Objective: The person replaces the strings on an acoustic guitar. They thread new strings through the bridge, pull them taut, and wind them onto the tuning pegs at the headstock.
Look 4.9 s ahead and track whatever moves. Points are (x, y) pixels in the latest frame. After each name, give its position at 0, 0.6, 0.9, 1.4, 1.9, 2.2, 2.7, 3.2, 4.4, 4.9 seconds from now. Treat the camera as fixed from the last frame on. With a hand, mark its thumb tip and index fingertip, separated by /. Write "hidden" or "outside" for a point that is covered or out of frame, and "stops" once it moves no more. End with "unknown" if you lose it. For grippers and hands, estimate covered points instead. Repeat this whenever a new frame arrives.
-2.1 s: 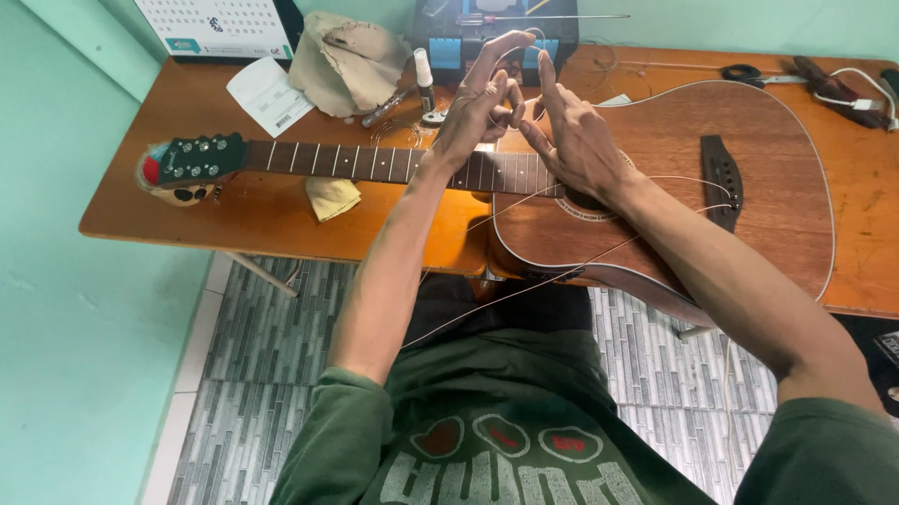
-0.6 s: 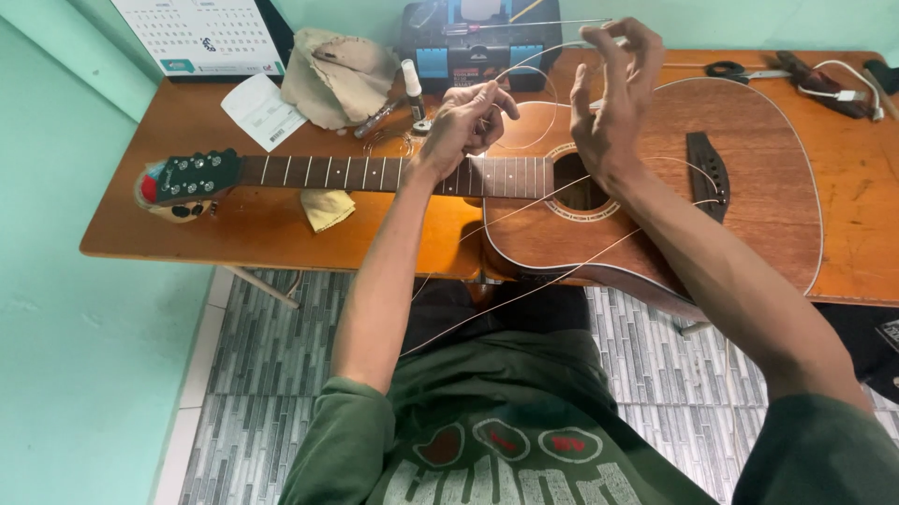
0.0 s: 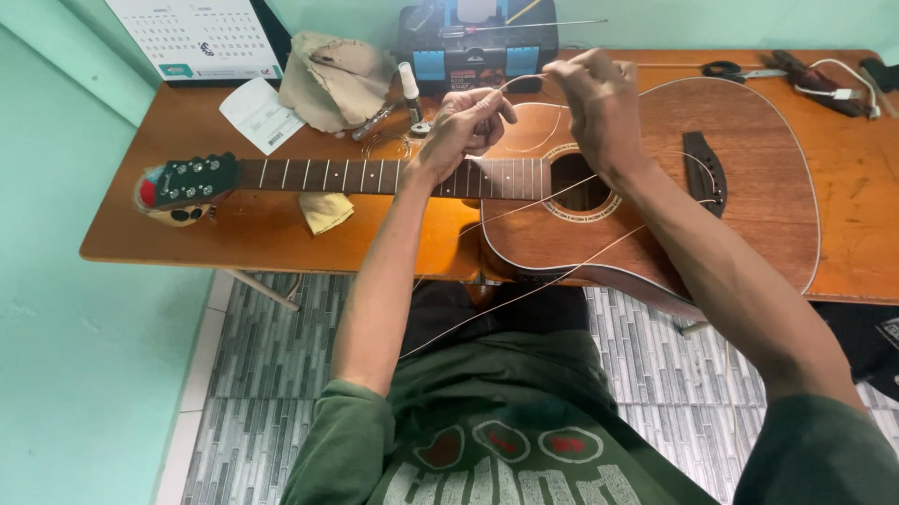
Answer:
bronze guitar string: (531, 107) (491, 63) (493, 65) (525, 79) (525, 82) (531, 110) (495, 68) (517, 87) (518, 96) (507, 71)
left hand: (503, 97)/(512, 121) (454, 62)/(465, 69) (459, 63)/(468, 72) (500, 91)/(509, 103) (495, 78)/(500, 94) (505, 91)/(510, 109) (459, 64)/(472, 61) (491, 81)/(506, 86) (499, 93)/(521, 101) (468, 68)/(485, 80)
right hand: (557, 76)/(545, 66) (571, 76)/(571, 64) (566, 98)/(549, 89) (536, 107)/(530, 81) (571, 63)/(568, 34) (557, 54)/(542, 38) (569, 66)/(560, 56) (513, 128)/(509, 75) (565, 69)/(568, 67) (577, 59)/(579, 50)

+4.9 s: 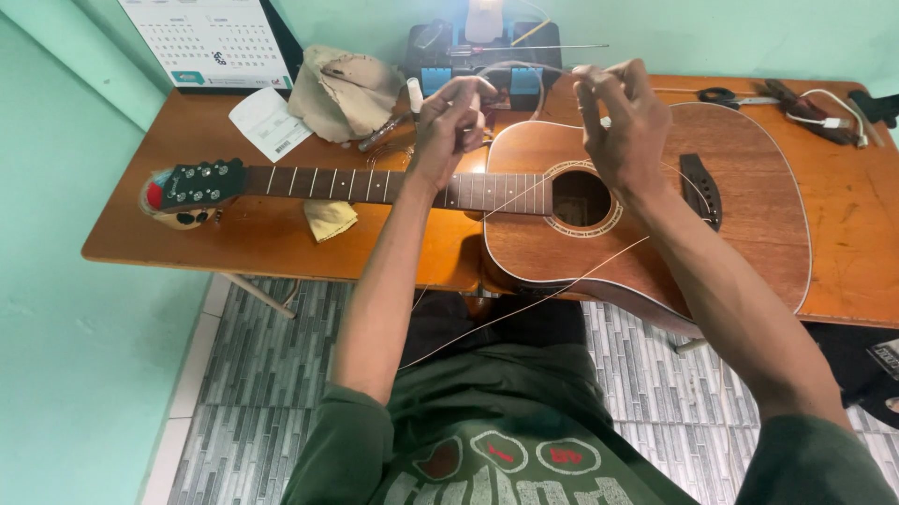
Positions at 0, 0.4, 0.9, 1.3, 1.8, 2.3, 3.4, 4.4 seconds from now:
bronze guitar string: (513, 90) (526, 117) (526, 109) (533, 119) (510, 97) (515, 93) (527, 116) (542, 113)
left hand: (476, 85)/(491, 97) (502, 102)/(517, 117) (496, 97)/(512, 106) (506, 113)/(521, 121) (474, 90)/(491, 103) (508, 110)/(508, 125) (502, 107)/(520, 83) (512, 125)/(535, 106)
right hand: (580, 80)/(582, 72) (545, 108)/(568, 79) (546, 110)/(570, 71) (572, 109)/(576, 85) (583, 85)/(579, 81) (596, 64)/(591, 69) (554, 122)/(555, 84) (582, 78)/(559, 134)

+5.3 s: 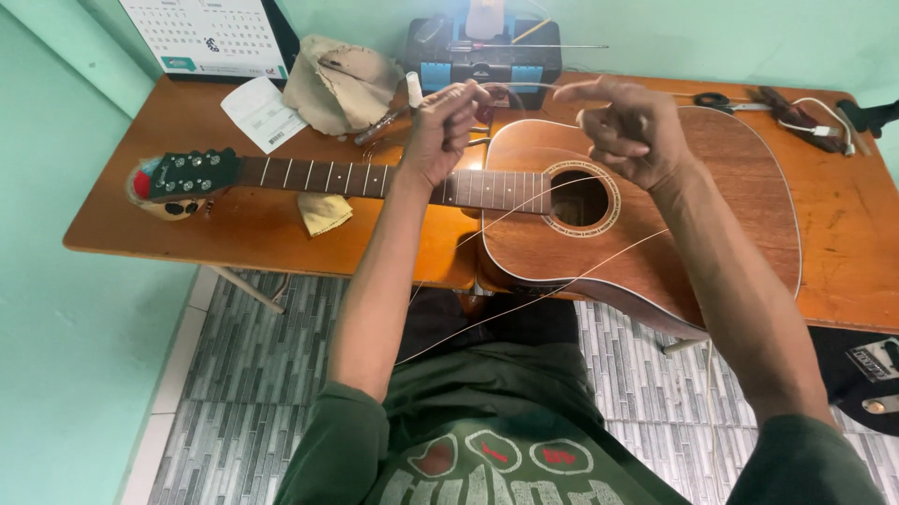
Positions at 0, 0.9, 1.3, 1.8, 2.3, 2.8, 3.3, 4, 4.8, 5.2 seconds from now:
bronze guitar string: (508, 95) (512, 105) (529, 138) (509, 103) (499, 116) (525, 146) (538, 125) (502, 80) (576, 109) (585, 125)
left hand: (473, 90)/(481, 99) (474, 81)/(487, 79) (512, 116)/(516, 117) (489, 92)/(510, 81) (470, 82)/(491, 44) (501, 138)/(529, 93) (494, 109)/(504, 94) (471, 65)/(485, 72) (558, 126)/(562, 137) (565, 139)/(566, 150)
right hand: (599, 89)/(558, 98) (566, 112)/(552, 94) (574, 112)/(561, 107) (535, 160)/(520, 88) (528, 154)/(516, 90) (575, 85)/(588, 40) (669, 47)/(640, 66) (596, 86)/(583, 67) (600, 84)/(612, 47) (582, 103)/(583, 112)

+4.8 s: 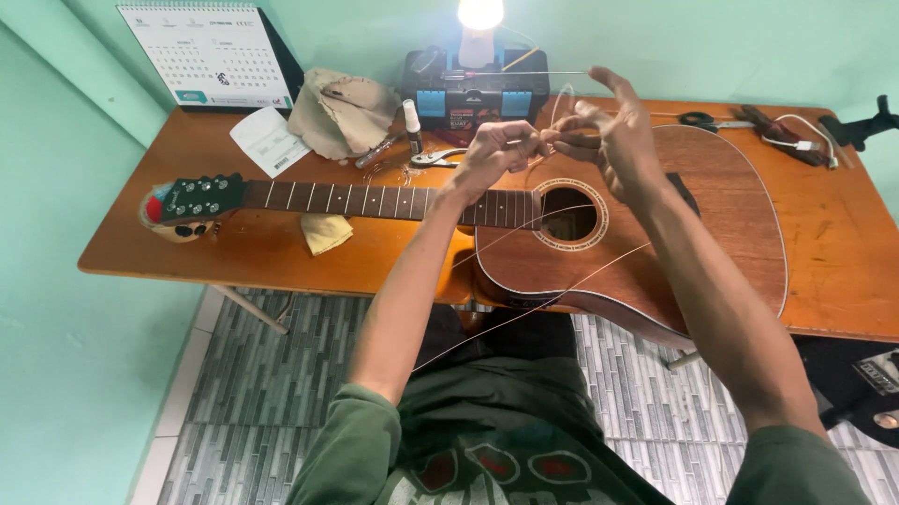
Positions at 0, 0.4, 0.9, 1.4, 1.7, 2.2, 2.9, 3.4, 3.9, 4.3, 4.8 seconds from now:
bronze guitar string: (559, 126) (568, 141) (525, 142) (533, 135) (551, 110) (515, 83) (555, 124) (559, 104) (524, 83) (545, 102) (555, 113)
left hand: (543, 143)/(547, 153) (551, 155)/(552, 165) (517, 106)/(527, 121) (519, 110)/(531, 120) (530, 123)/(549, 136) (493, 94)/(517, 105) (537, 150)/(550, 168) (537, 133)/(541, 154) (503, 101)/(519, 110) (531, 132)/(547, 140) (535, 136)/(545, 147)
right hand: (581, 103)/(590, 69) (565, 121)/(566, 129) (607, 100)/(599, 65) (543, 126)/(552, 99) (584, 91)/(582, 87) (587, 96)/(584, 82) (573, 116)/(577, 66) (597, 89)/(600, 83) (612, 64)/(614, 76) (600, 111)/(567, 107) (572, 99)/(569, 104)

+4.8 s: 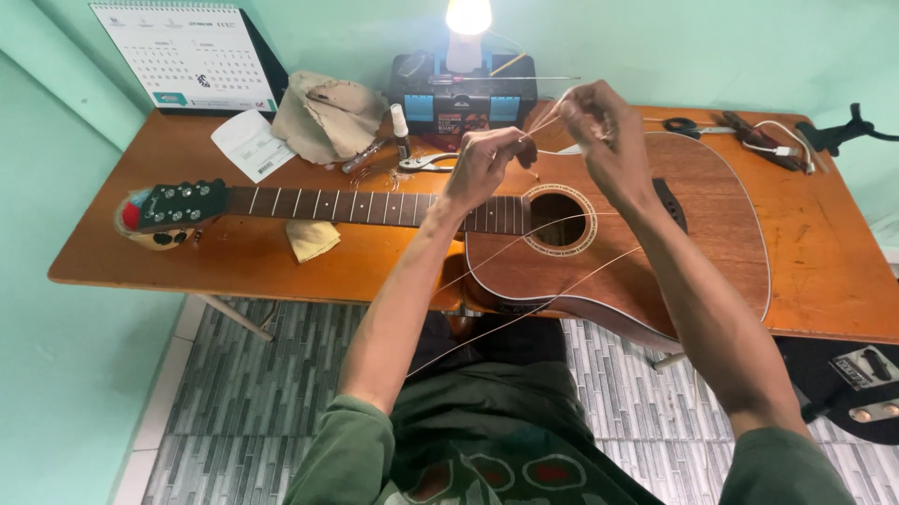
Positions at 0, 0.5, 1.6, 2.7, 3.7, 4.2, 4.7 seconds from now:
bronze guitar string: (548, 119) (533, 114) (541, 111) (583, 119) (481, 256) (431, 303) (376, 368)
left hand: (527, 142)/(537, 153) (506, 116)/(518, 135) (504, 115)/(534, 124) (435, 97)/(512, 127) (95, 276)/(131, 323) (130, 333)/(121, 363) (187, 336)/(205, 385)
right hand: (565, 106)/(561, 111) (637, 75)/(631, 89) (581, 107)/(615, 40) (646, 70)/(735, 26) (724, 114)/(703, 134) (587, 210)/(584, 186) (473, 383)/(467, 403)

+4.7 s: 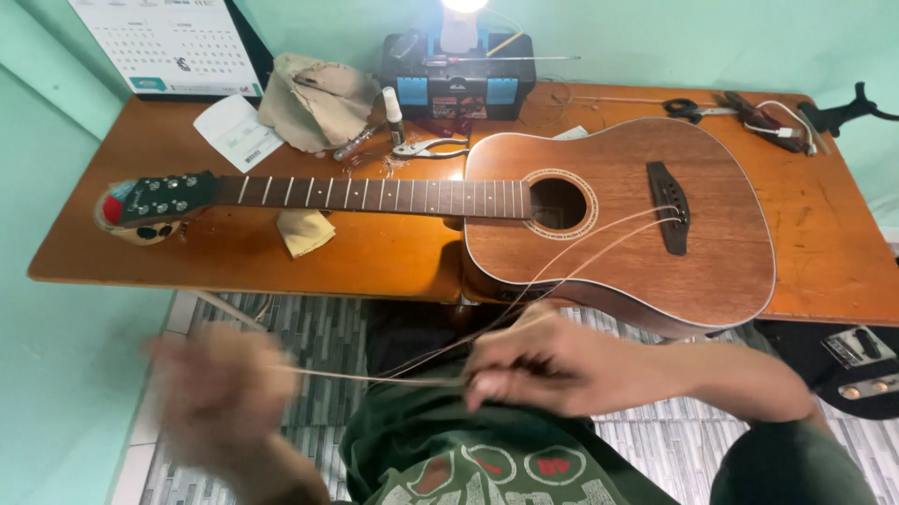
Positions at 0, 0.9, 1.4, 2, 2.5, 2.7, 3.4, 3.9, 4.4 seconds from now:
bronze guitar string: (372, 377) (426, 366) (459, 312) (454, 308) (459, 303) (459, 301) (415, 306) (448, 320) (492, 298)
small black bridge pin: hidden hidden hidden hidden hidden hidden (511, 35) (720, 134) (742, 215)
left hand: (170, 349)/(192, 400) (54, 328)/(48, 270) (420, 322)/(438, 333) (420, 316)/(440, 318) (427, 315)/(444, 316) (428, 314)/(446, 315) (396, 311)/(446, 272) (558, 217)/(562, 204) (667, 173)/(673, 175)
right hand: (475, 394)/(469, 413) (469, 357)/(479, 349) (494, 273)/(493, 270) (482, 47)/(486, 34) (486, 55)/(483, 46) (485, 61)/(494, 53) (509, 39)/(512, 32) (721, 140)/(729, 131) (750, 213)/(758, 193)

